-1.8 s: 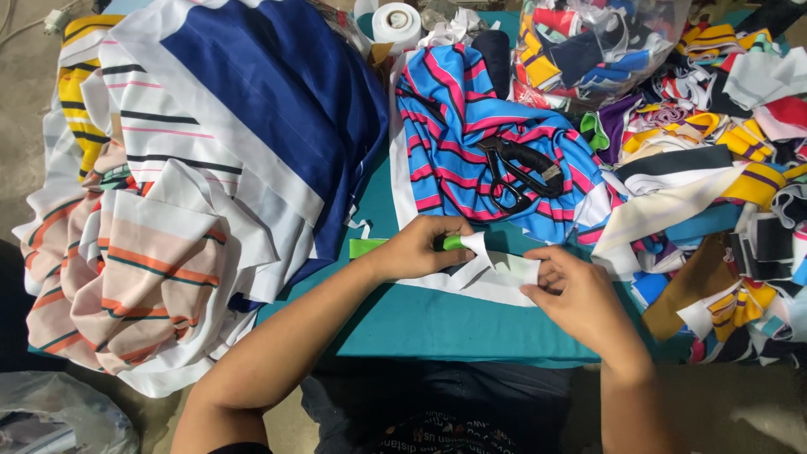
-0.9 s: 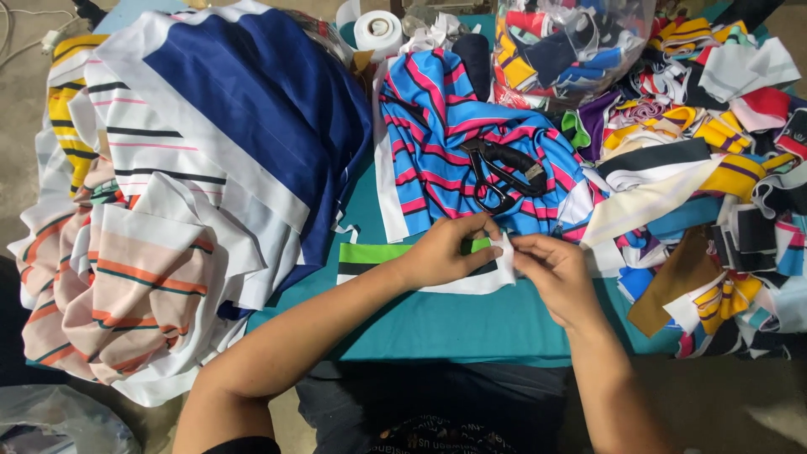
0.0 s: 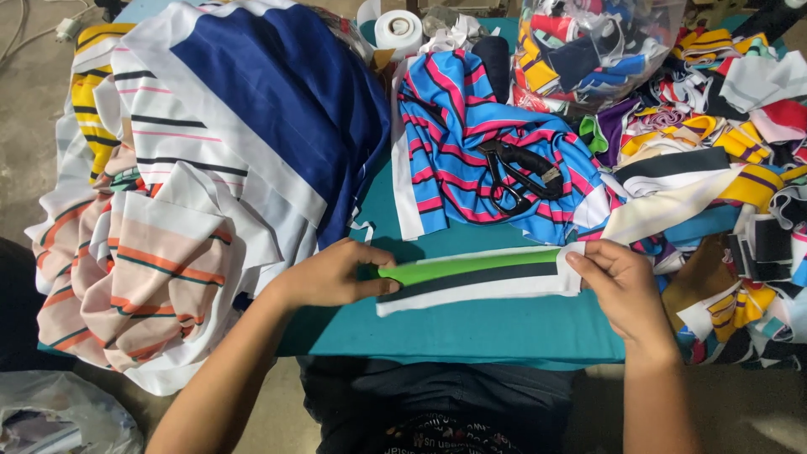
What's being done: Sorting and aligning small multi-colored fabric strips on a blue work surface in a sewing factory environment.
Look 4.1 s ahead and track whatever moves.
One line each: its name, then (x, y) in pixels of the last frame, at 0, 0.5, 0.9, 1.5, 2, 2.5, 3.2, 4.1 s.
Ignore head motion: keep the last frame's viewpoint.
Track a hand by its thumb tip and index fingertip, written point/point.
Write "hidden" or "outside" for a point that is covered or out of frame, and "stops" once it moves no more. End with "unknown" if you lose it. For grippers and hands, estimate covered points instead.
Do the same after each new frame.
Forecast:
green, black and white fabric strip: (479, 276) (464, 273) (460, 276) (461, 261) (453, 269) (462, 276) (479, 270) (487, 269)
left hand: (398, 291)/(396, 290) (382, 273)/(369, 277) (383, 280)/(387, 269) (383, 262)/(384, 256) (369, 266)/(371, 259) (372, 273)/(368, 253) (396, 276)/(387, 263) (417, 299)/(423, 284)
right hand: (570, 257)/(571, 262) (554, 263)/(550, 252) (551, 263)/(546, 251) (543, 274)/(531, 262) (551, 268)/(537, 262) (551, 266)/(548, 263) (565, 253)/(564, 231) (566, 252)/(573, 246)

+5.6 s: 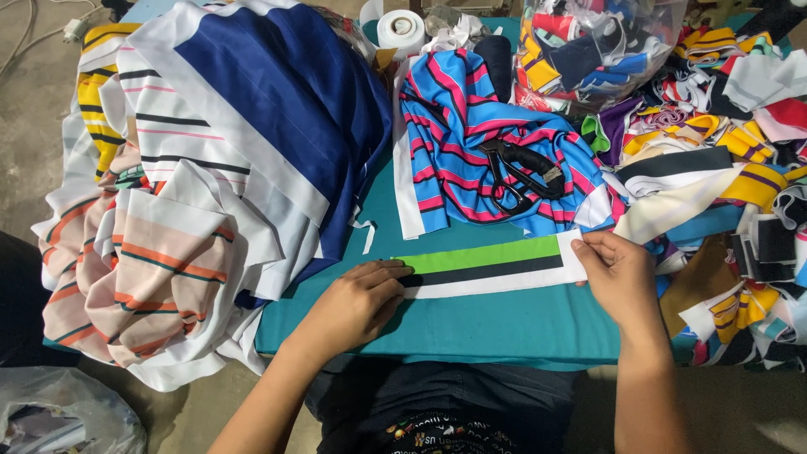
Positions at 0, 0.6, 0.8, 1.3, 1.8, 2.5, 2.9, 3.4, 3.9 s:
green, black and white fabric strip: (487, 266) (489, 266) (493, 264) (459, 269) (414, 276) (440, 273) (442, 274) (465, 261) (467, 215)
left hand: (398, 298)/(399, 295) (446, 325)/(459, 268) (435, 321)/(442, 266) (406, 287)/(411, 259) (394, 280)/(399, 258) (403, 277)/(402, 276) (402, 272)/(403, 246) (465, 269)/(472, 260) (439, 218)/(446, 210)
right hand: (574, 246)/(574, 243) (576, 245)/(577, 239) (581, 243)/(582, 242) (498, 242)/(496, 230) (426, 255)/(423, 247) (491, 247)/(479, 215) (474, 263)/(473, 254) (483, 258)/(474, 233) (511, 213)/(503, 204)

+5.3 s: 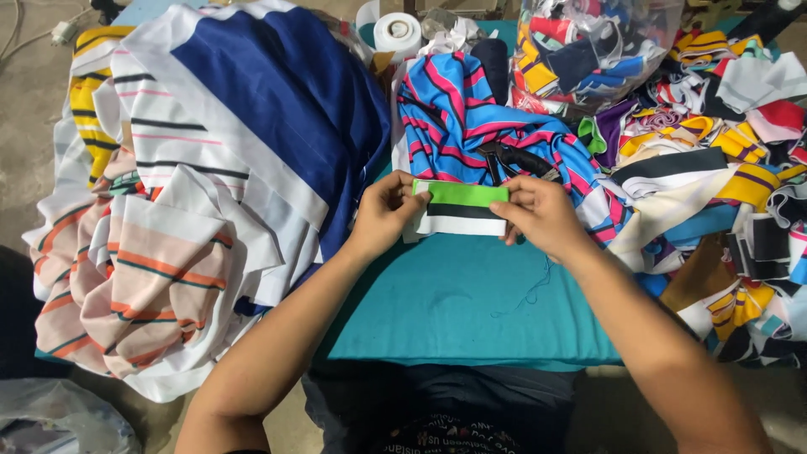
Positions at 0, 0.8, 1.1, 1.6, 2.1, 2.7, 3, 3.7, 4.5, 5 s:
green, black and white fabric strip: (460, 209) (438, 204) (433, 196) (442, 211) (440, 221) (446, 208) (464, 190) (479, 170) (501, 160) (482, 166)
left hand: (427, 198)/(427, 193) (436, 203)/(431, 198) (440, 201)/(434, 198) (436, 204)/(447, 196) (442, 203)/(446, 193) (444, 217)/(443, 213) (443, 206)/(439, 193) (505, 285)/(494, 258) (430, 181)/(467, 153) (483, 201)/(479, 175)
right hand: (496, 207)/(494, 199) (439, 206)/(444, 204) (450, 207)/(443, 203) (443, 217)/(438, 192) (443, 213)/(446, 204) (453, 201)/(450, 200) (475, 181)/(473, 181) (494, 171)/(488, 165) (518, 158)/(515, 156) (477, 170)/(478, 162)

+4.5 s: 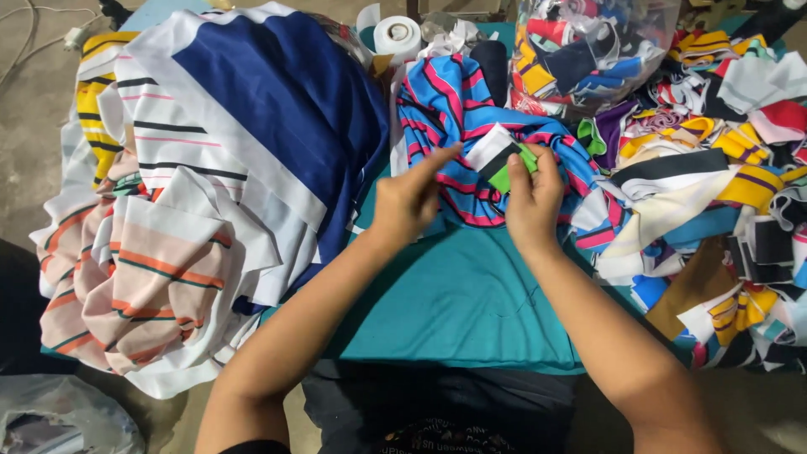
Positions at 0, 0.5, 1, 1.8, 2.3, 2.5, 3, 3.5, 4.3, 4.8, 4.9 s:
green, black and white fabric strip: (499, 159) (480, 165) (444, 174) (447, 193) (448, 197) (454, 190) (453, 198) (452, 200) (457, 190) stops
left hand: (428, 180)/(462, 152) (480, 200)/(477, 175) (436, 166)/(441, 165) (440, 175)/(444, 175) (443, 179)/(449, 176) (454, 195)/(455, 181) (445, 198)/(447, 190) (435, 189)/(447, 187) (453, 197)/(462, 178) (453, 197)/(452, 187) (455, 198)/(452, 186)
right hand: (516, 157)/(514, 155) (475, 169)/(476, 162) (463, 202)/(447, 183) (514, 173)/(507, 104) (460, 199)/(456, 193) (464, 190)/(461, 192) (469, 200)/(456, 186) (478, 194)/(458, 188) (469, 191)/(463, 181) (463, 190)/(458, 184) (458, 192)/(455, 185)

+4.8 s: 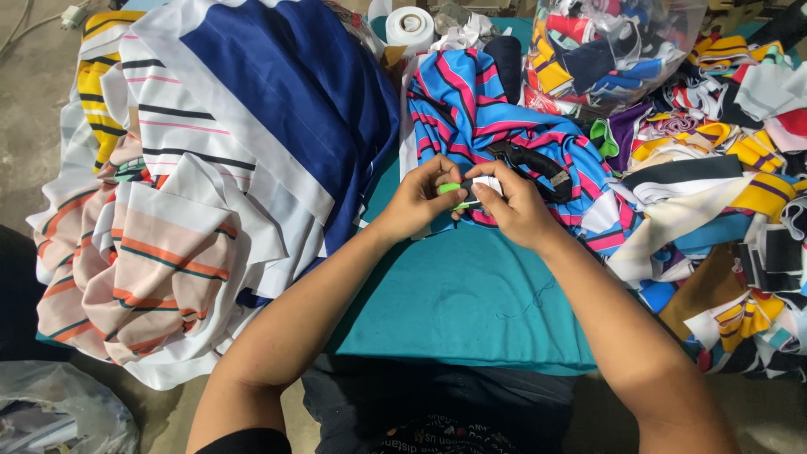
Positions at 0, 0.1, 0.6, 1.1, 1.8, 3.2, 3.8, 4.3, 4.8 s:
green, black and white fabric strip: (468, 190) (466, 190) (467, 190) (468, 184) (476, 173) outside outside outside outside
left hand: (465, 194)/(464, 183) (466, 195)/(464, 183) (471, 200)/(466, 180) (462, 193)/(457, 176) (474, 177)/(479, 176) outside (550, 251)/(561, 147) (506, 194)/(504, 134) (539, 96)/(540, 94)
right hand: (474, 187)/(470, 181) (470, 189)/(467, 181) (480, 188)/(466, 177) (476, 184)/(468, 175) (492, 171)/(485, 166) (514, 163)/(512, 159) (509, 176)/(493, 156) (552, 111)/(550, 118) outside

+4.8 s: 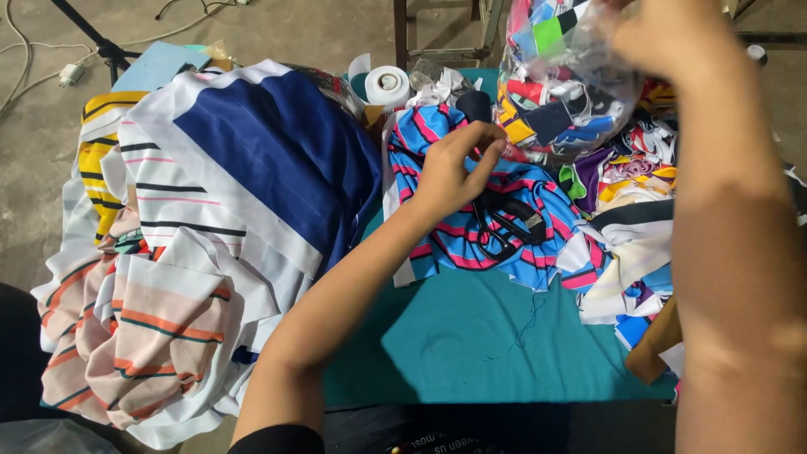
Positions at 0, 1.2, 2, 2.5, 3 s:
green, black and white fabric strip: (561, 28) (642, 37) (562, 33) hidden hidden
clear plastic bag of fabric pieces: (567, 83) (572, 81) (560, 86) (567, 114) (567, 114)
left hand: (502, 144)/(503, 141) (583, 77)/(556, 46) (489, 52)/(476, 76) (650, 302)/(664, 276) (684, 298)/(697, 293)
right hand: (600, 18)/(608, 10) (647, 38)/(670, 14) (616, 88)/(623, 54) (706, 286)/(710, 309) (782, 383)/(805, 348)

